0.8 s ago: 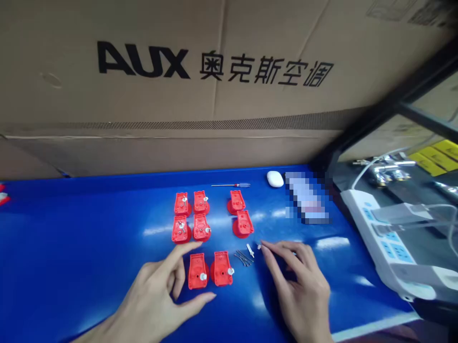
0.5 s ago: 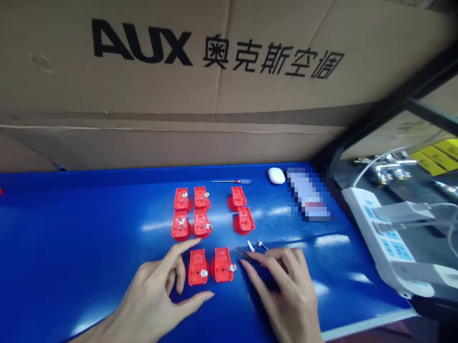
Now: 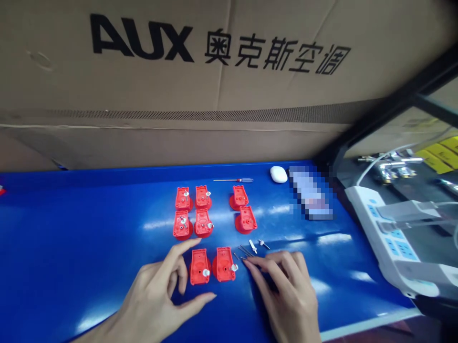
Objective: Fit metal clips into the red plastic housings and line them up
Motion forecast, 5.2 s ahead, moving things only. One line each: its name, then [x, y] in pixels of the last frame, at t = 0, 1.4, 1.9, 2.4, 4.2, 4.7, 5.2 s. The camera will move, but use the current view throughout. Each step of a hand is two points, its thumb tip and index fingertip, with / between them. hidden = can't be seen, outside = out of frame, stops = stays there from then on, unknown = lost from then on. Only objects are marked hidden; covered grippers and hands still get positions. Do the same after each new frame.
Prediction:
small metal spring clip: [243, 260] hidden [222, 317] hidden [227, 269] stops
small metal spring clip: hidden hidden hidden [201, 300] [204, 316] [205, 295] [205, 277]

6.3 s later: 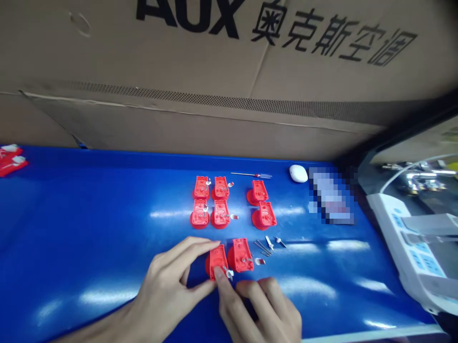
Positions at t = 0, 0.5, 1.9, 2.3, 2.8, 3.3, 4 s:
red plastic housing: [218, 261] [218, 262] [224, 255] [242, 235] [244, 218] stops
red plastic housing: [241, 255] [241, 255] [241, 199] [239, 189] stops
left hand: [207, 270]/[219, 248] [208, 269]/[220, 248] [216, 329]/[225, 272] [226, 260]/[243, 244] [234, 235]/[244, 223] stops
right hand: [231, 285]/[221, 275] [236, 289]/[221, 277] [247, 206]/[243, 206] [243, 195]/[242, 197] [241, 192]/[241, 194] [242, 193]/[241, 195] [243, 196]/[241, 197]

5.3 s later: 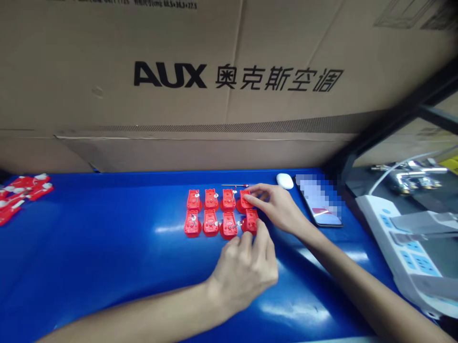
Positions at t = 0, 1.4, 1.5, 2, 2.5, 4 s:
red plastic housing: [245, 200] [236, 283] [236, 283] [236, 283] [236, 282] [234, 264]
red plastic housing: [250, 221] [206, 268] [206, 269] [206, 271] [210, 269] [210, 265]
left hand: [260, 243]/[265, 228] [190, 303]/[213, 289] [190, 300]/[213, 290] [206, 283]/[208, 259] [213, 277]/[213, 254] [208, 274]/[212, 246]
right hand: [246, 196]/[246, 194] [245, 256]/[237, 251] [242, 248]/[234, 237] [240, 236]/[231, 226] [239, 263]/[231, 241] [264, 253]/[259, 249]

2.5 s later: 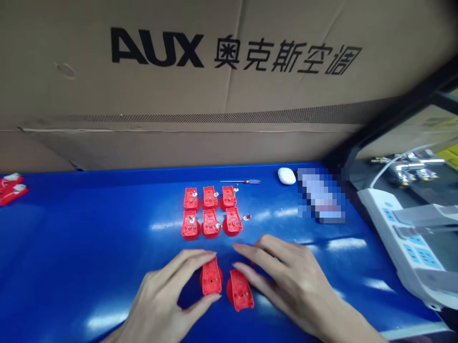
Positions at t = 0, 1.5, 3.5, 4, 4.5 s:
red plastic housing: [240, 290] [236, 268] stops
thin metal strip: hidden [260, 251] [205, 306] [263, 278] [251, 276]
left hand: [215, 284]/[214, 259] [209, 280]/[212, 249] [205, 313]/[215, 299] [187, 258]/[196, 295] [232, 285]/[231, 249]
right hand: [243, 269]/[233, 244] [269, 254]/[262, 250] unknown

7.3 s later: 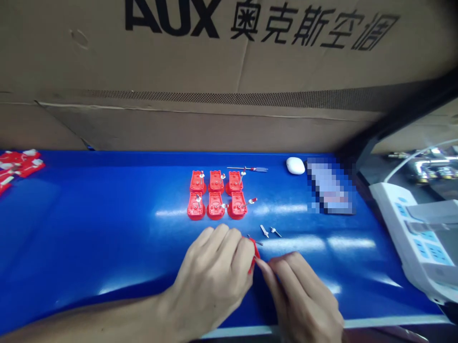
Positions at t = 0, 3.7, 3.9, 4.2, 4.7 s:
red plastic housing: [253, 253] [238, 252] stops
left hand: [246, 254]/[245, 268] [216, 274]/[234, 260] [217, 272]/[236, 257] [217, 275]/[236, 260] [218, 282]/[239, 264]

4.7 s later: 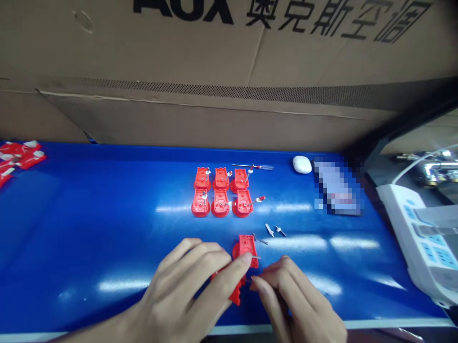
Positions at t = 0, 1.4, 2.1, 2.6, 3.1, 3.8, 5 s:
red plastic housing: [233, 288] [218, 247] [217, 244] stops
thin metal strip: [256, 257] [254, 255] [250, 248] stops
thin metal strip: [248, 279] [226, 256] [224, 252] stops
left hand: [227, 281]/[248, 263] [216, 257]/[228, 238] [215, 252]/[224, 233] [215, 253]/[223, 230] [215, 253]/[221, 230] [218, 259]/[221, 223] [229, 273]/[236, 291]
right hand: [260, 278]/[257, 295] [251, 266]/[249, 229] [248, 257]/[244, 225] [270, 255]/[267, 232] [284, 236]/[284, 231] [275, 233]/[274, 227] unknown

